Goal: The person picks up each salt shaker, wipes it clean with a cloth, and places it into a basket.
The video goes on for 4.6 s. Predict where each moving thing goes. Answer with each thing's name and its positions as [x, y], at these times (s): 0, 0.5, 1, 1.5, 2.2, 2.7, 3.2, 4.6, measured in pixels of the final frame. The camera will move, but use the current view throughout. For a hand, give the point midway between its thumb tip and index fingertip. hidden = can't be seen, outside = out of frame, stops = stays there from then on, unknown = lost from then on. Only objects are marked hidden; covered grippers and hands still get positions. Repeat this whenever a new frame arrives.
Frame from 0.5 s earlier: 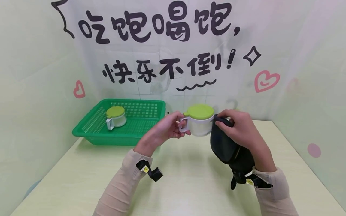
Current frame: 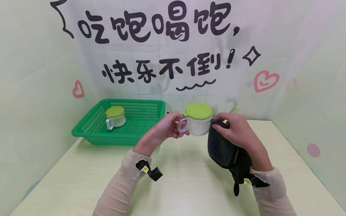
white salt shaker with green lid: [198, 119] [202, 119] [204, 121] [205, 130] [208, 141] [213, 147] [207, 136] [207, 133]
dark cleaning cloth: [228, 151] [230, 147] [231, 146] [233, 149] [235, 153] [236, 161] [237, 152] [227, 159]
left hand: [176, 122] [179, 121] [180, 123] [179, 126] [187, 130] [191, 135] [186, 127] [181, 123]
right hand: [209, 124] [211, 119] [213, 118] [210, 121] [210, 126] [203, 130] [213, 125] [207, 126]

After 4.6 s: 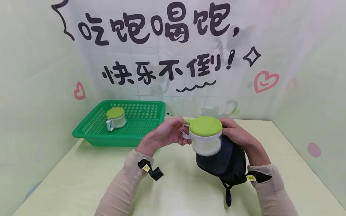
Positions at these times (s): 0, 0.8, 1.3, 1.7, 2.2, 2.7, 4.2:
white salt shaker with green lid: [205, 136] [196, 115] [195, 111] [192, 108] [188, 106] [180, 110] [136, 117]
dark cleaning cloth: [225, 163] [223, 155] [204, 152] [198, 152] [204, 140] [222, 132] [232, 132]
left hand: [180, 126] [172, 116] [173, 113] [170, 113] [166, 113] [158, 114] [128, 116]
right hand: [205, 128] [206, 127] [200, 122] [194, 123] [206, 114] [222, 105] [233, 103]

